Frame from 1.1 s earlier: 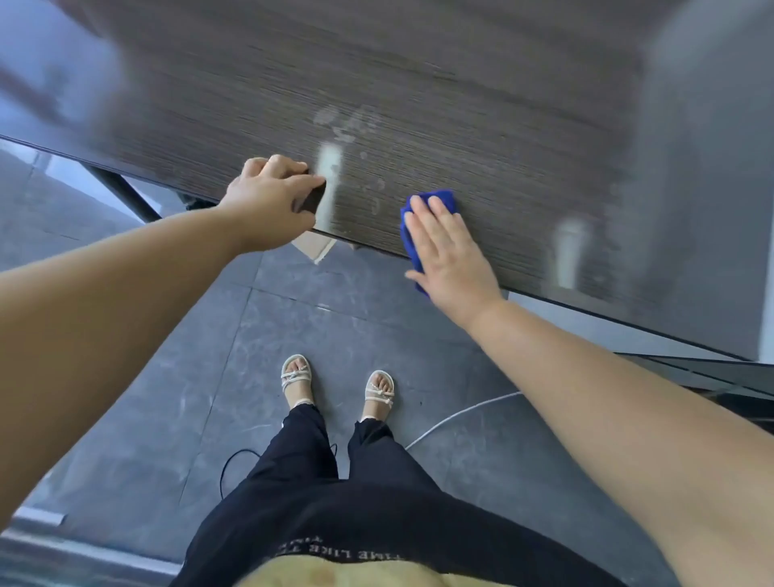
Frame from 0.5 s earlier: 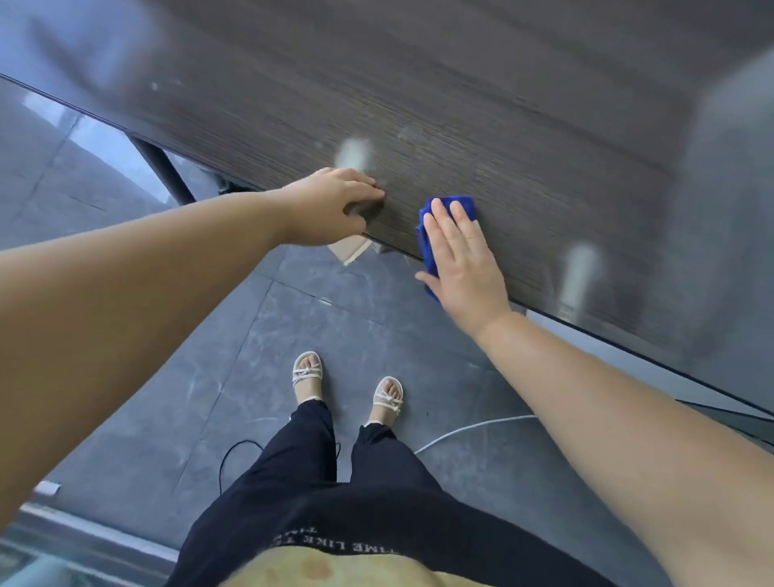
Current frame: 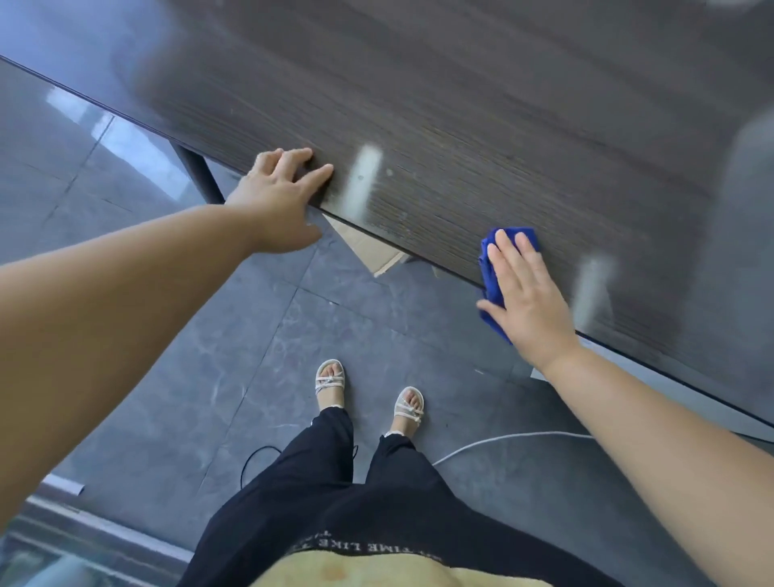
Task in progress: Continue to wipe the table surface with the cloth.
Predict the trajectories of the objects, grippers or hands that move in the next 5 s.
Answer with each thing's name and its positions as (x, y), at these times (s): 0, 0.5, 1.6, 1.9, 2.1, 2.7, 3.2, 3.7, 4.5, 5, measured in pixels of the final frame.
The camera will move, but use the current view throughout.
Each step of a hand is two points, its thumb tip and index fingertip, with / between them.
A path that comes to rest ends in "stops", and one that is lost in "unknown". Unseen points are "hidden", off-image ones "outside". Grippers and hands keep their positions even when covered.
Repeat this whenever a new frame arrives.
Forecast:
blue cleaning cloth: (507, 271) (391, 221) (251, 134) (314, 178) (254, 135) (253, 135) (260, 143) (187, 107) (482, 249) (671, 354)
left hand: (317, 225)/(326, 157) (310, 212)/(325, 159) (150, 128)/(169, 102) (105, 126)/(107, 68) (90, 117)/(112, 67) (112, 139)/(113, 72) (101, 122)/(105, 74) (131, 128)/(138, 79) (395, 266)/(415, 233) (535, 324)/(553, 279)
right hand: (481, 300)/(498, 241) (384, 259)/(378, 195) (238, 176)/(226, 110) (320, 228)/(296, 157) (251, 197)/(237, 125) (249, 199)/(235, 126) (255, 194)/(243, 124) (185, 144)/(176, 93) (463, 293)/(474, 233) (636, 373)/(680, 326)

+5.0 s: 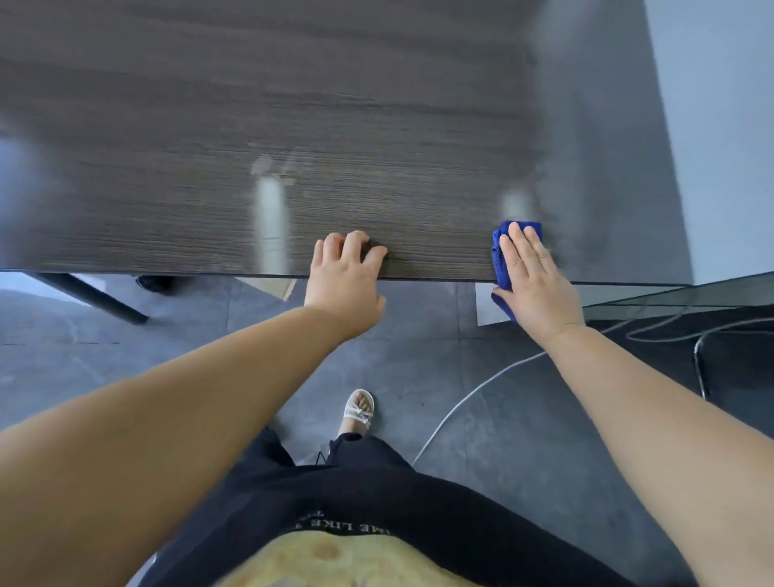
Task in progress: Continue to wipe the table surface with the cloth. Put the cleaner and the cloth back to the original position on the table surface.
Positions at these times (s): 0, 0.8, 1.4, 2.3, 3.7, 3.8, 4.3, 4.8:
blue cleaning cloth: (515, 261) (273, 194) (21, 84) outside outside outside outside outside
left hand: (377, 289)/(379, 242) (269, 139)/(282, 168) outside outside outside outside outside outside
right hand: (498, 291)/(510, 235) (260, 191)/(256, 137) (6, 53)/(19, 45) outside outside outside outside outside

